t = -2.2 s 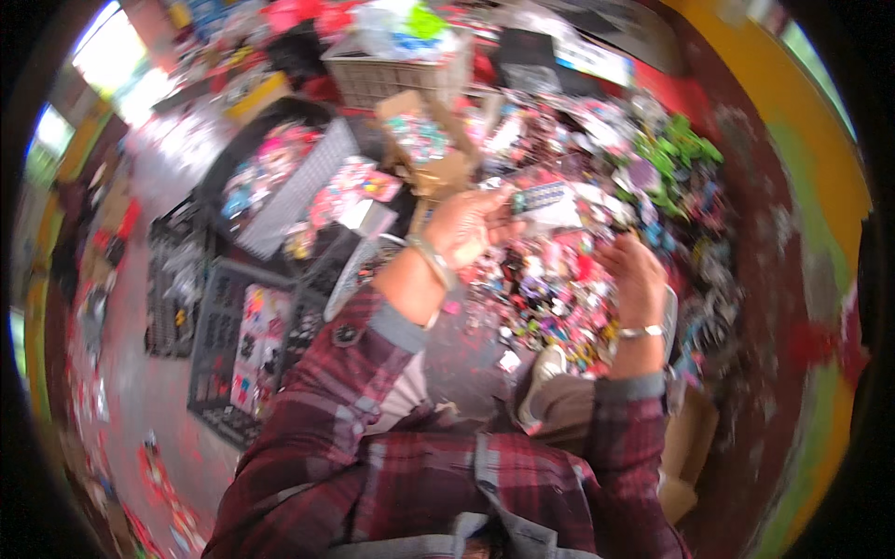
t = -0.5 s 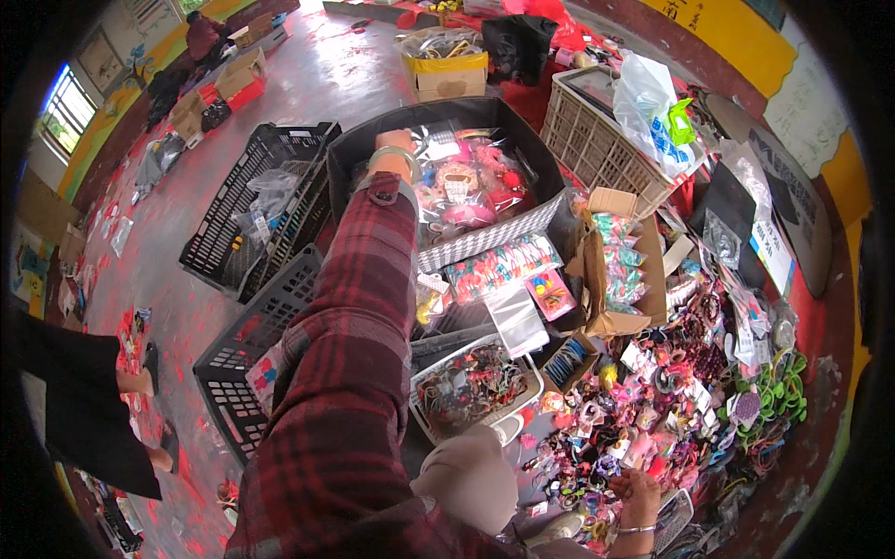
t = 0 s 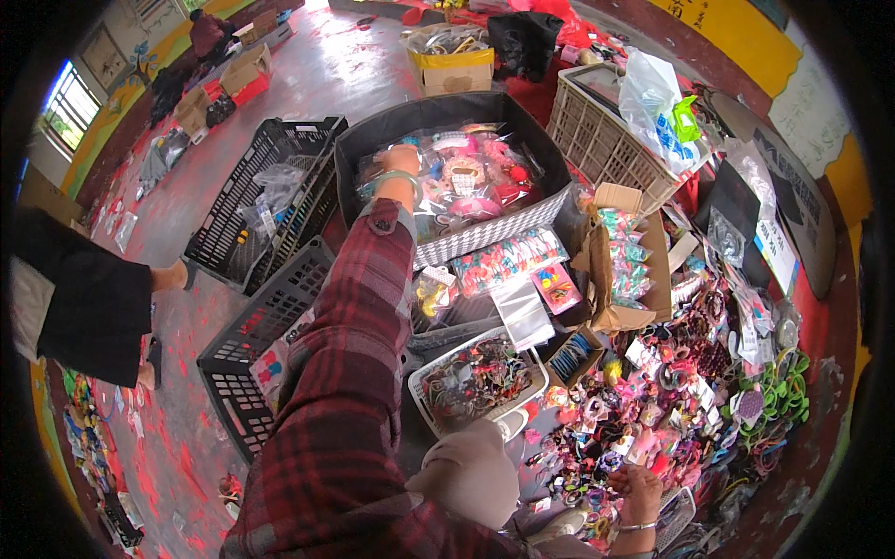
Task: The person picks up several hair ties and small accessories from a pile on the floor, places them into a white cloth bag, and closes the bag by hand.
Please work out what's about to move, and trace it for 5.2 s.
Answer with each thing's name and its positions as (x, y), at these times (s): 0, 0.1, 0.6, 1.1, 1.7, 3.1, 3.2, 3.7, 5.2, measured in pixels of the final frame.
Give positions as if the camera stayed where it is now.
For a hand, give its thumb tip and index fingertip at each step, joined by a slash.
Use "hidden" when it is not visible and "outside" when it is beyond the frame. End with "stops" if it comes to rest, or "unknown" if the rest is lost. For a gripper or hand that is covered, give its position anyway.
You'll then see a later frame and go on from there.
bunch of assorted hair ties: hidden hidden hidden hidden hidden (656, 520) (658, 526) (645, 540) (633, 489)
left hand: (408, 159)/(405, 157) (398, 163)/(395, 158) (477, 197)/(482, 197) (539, 506)/(553, 492) (546, 539)/(564, 524) (596, 540)/(611, 527) (630, 534)/(647, 515) (645, 537)/(636, 537) (631, 482)/(630, 477)
right hand: (636, 465)/(625, 469) (628, 469)/(618, 473) outside outside outside (669, 525)/(668, 506) (672, 530)/(668, 511) (671, 526)/(667, 518) (679, 520)/(670, 519)

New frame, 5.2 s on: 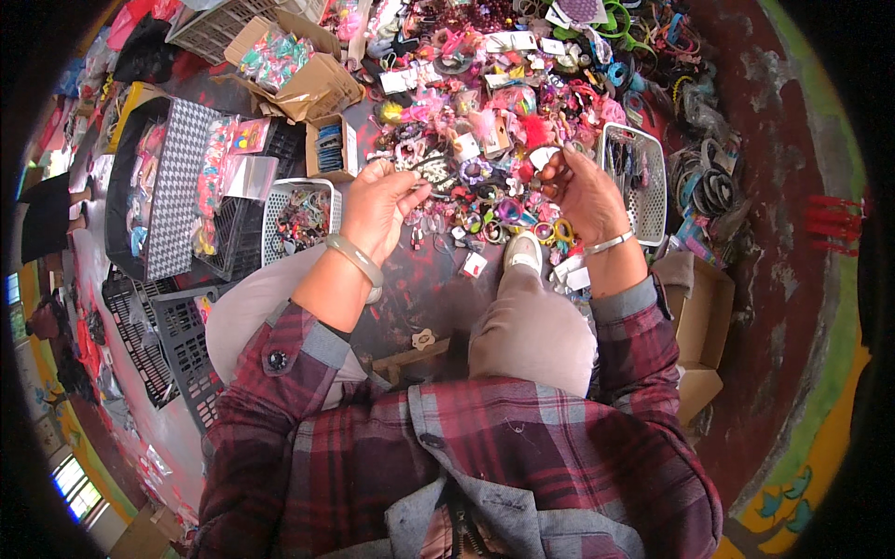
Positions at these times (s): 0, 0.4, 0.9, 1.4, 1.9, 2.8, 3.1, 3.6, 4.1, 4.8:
bunch of assorted hair ties: (431, 173) (440, 157) (401, 167) (392, 188) (409, 199) (429, 199) (429, 194) (411, 189) (400, 187) (397, 199)
left hand: (411, 171)/(404, 169) (413, 158)/(429, 152) (391, 154)/(398, 148) (386, 170)/(391, 166) (409, 181)/(413, 174) (423, 179)/(432, 170) (424, 178)/(434, 166) (409, 173)/(420, 168) (387, 169)/(402, 163) (385, 177)/(402, 170)
right hand: (568, 147)/(553, 157) (459, 193)/(458, 177) (496, 187)/(492, 183) (501, 249)/(493, 241) (540, 201)/(536, 192) (479, 169)/(471, 165) (477, 168)/(466, 163) (507, 164)/(506, 162) (522, 242)/(524, 242) (528, 205)/(527, 205)

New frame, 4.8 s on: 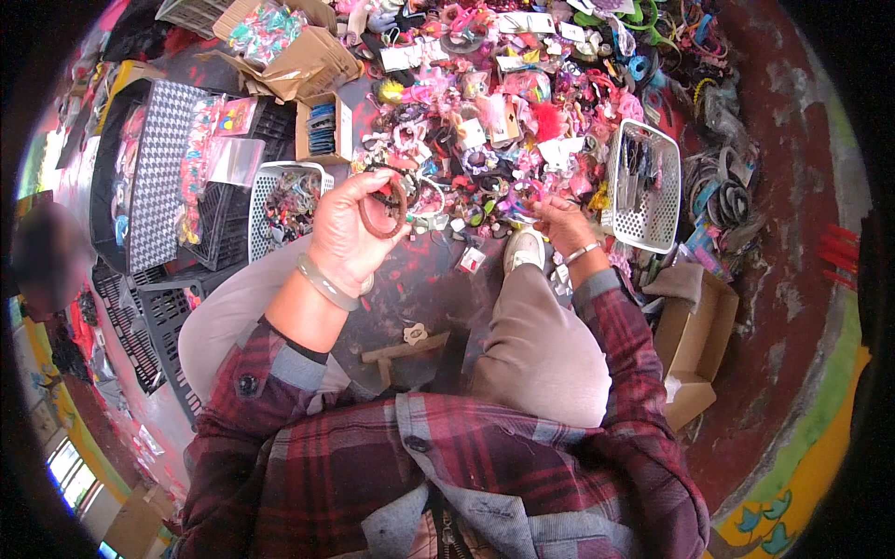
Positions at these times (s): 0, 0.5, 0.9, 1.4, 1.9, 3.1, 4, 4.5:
bunch of assorted hair ties: (392, 200) (432, 192) (391, 177) (325, 174) (343, 179) (440, 198) (381, 196) (408, 291)
left hand: (378, 175)/(398, 167) (404, 168)/(427, 159) (377, 165)/(389, 149) (298, 161)/(330, 129) (321, 164)/(345, 140) (387, 146)/(448, 151) (366, 171)/(376, 170) (412, 254)/(417, 253)
right hand: (536, 203)/(535, 204) (475, 206)/(466, 191) (479, 180)/(478, 162) (489, 231)/(487, 226) (529, 195)/(529, 193) (485, 153)/(460, 142) (660, 425)/(660, 421) (683, 389)/(681, 380)

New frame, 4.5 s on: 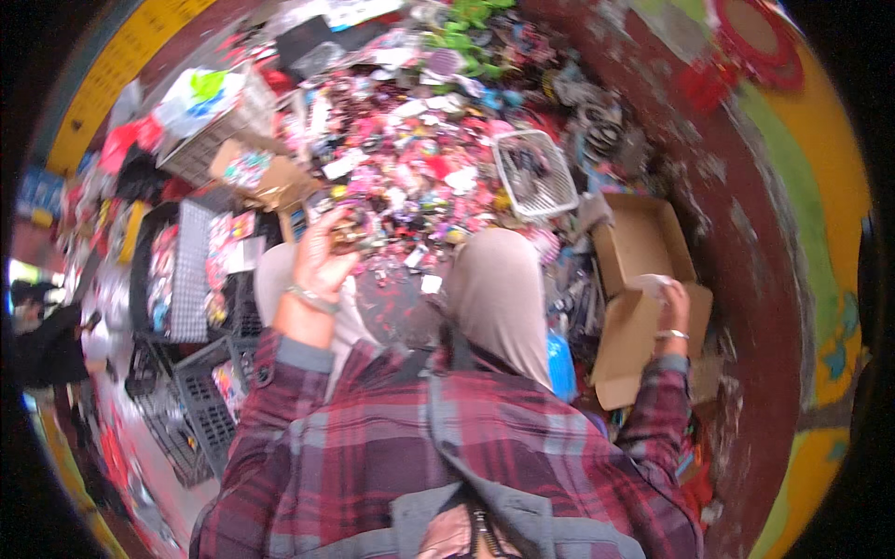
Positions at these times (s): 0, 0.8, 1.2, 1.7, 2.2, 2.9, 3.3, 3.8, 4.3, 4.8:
bunch of assorted hair ties: (350, 231) (367, 241) hidden hidden hidden (372, 209) (343, 207) (342, 219) (343, 236) (349, 228)
white cloth: (649, 285) (337, 154) (317, 256) (297, 261) (288, 257) (391, 214) (364, 224) (364, 236) stops
left hand: (344, 208)/(347, 207) (355, 234)/(365, 223) (347, 238)/(340, 228) (320, 243)/(319, 235) (311, 227)/(325, 212) (317, 222)/(318, 192) (296, 220)/(334, 187) (298, 217)/(316, 194) (327, 225)/(339, 209) (336, 229)/(346, 213)
right hand: (658, 287)/(654, 283) (354, 219)/(343, 198) (397, 199)/(393, 180) (412, 197)/(407, 204) (294, 260)/(289, 223) (388, 188)/(366, 184) (381, 185)/(354, 183) (402, 171)/(379, 169) (356, 243)/(369, 188) (385, 213)/(375, 207)

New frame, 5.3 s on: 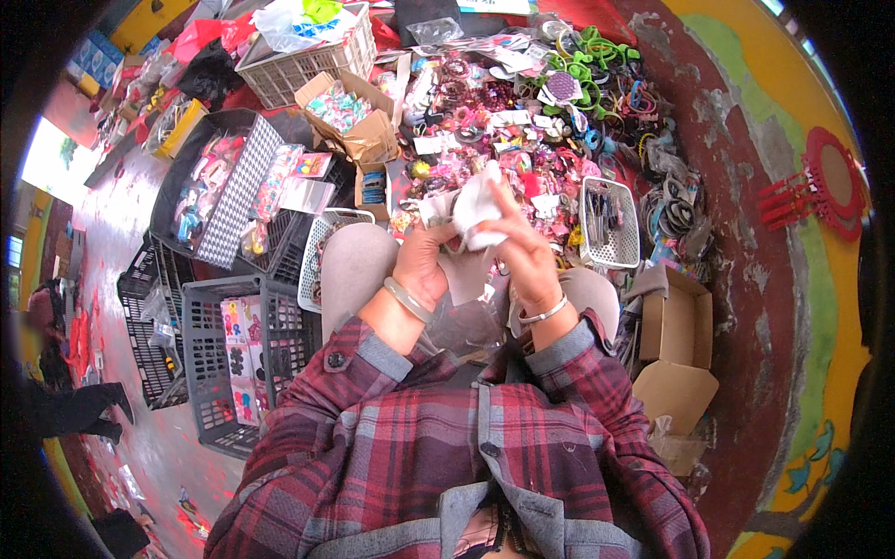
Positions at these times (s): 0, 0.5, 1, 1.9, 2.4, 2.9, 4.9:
white cloth: (473, 224) (476, 226) (494, 198) (478, 211) (466, 207) (454, 202) (452, 211)
left hand: (452, 219)/(459, 201) (463, 222)/(479, 212) (472, 227)/(485, 215) (475, 218)/(498, 209) (452, 205)/(477, 194) (437, 196)/(467, 183) (435, 203)/(469, 190)
right hand: (500, 242)/(487, 216) (475, 222)/(477, 201) (491, 206)/(486, 192) (488, 200)/(494, 174) (471, 203)/(474, 175) (459, 222)/(459, 189) (453, 198)/(457, 166)

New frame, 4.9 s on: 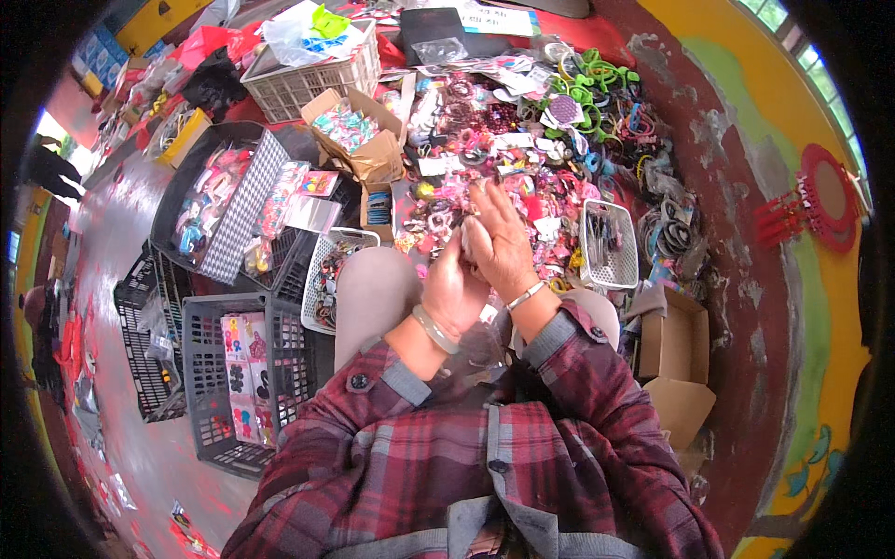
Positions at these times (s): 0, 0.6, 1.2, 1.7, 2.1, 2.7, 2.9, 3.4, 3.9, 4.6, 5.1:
white cloth: (468, 238) hidden hidden hidden hidden hidden hidden hidden hidden (497, 228) (501, 246)
left hand: (451, 230)/(483, 217) (439, 226)/(462, 204) (455, 230)/(485, 218) (447, 221)/(476, 208) (445, 220)/(474, 207) (449, 244)/(477, 218) (441, 223)/(471, 211) (442, 227)/(469, 210) (455, 234)/(484, 215) (445, 218)/(491, 211) (503, 252)/(496, 225)
right hand: (472, 226)/(477, 194) (448, 273)/(445, 235) (464, 230)/(473, 197) (465, 252)/(467, 218) (464, 257)/(469, 223) (450, 255)/(455, 218) (460, 267)/(462, 230) (447, 281)/(442, 241) (452, 260)/(452, 220) (523, 226)/(504, 221) (522, 214)/(516, 236)

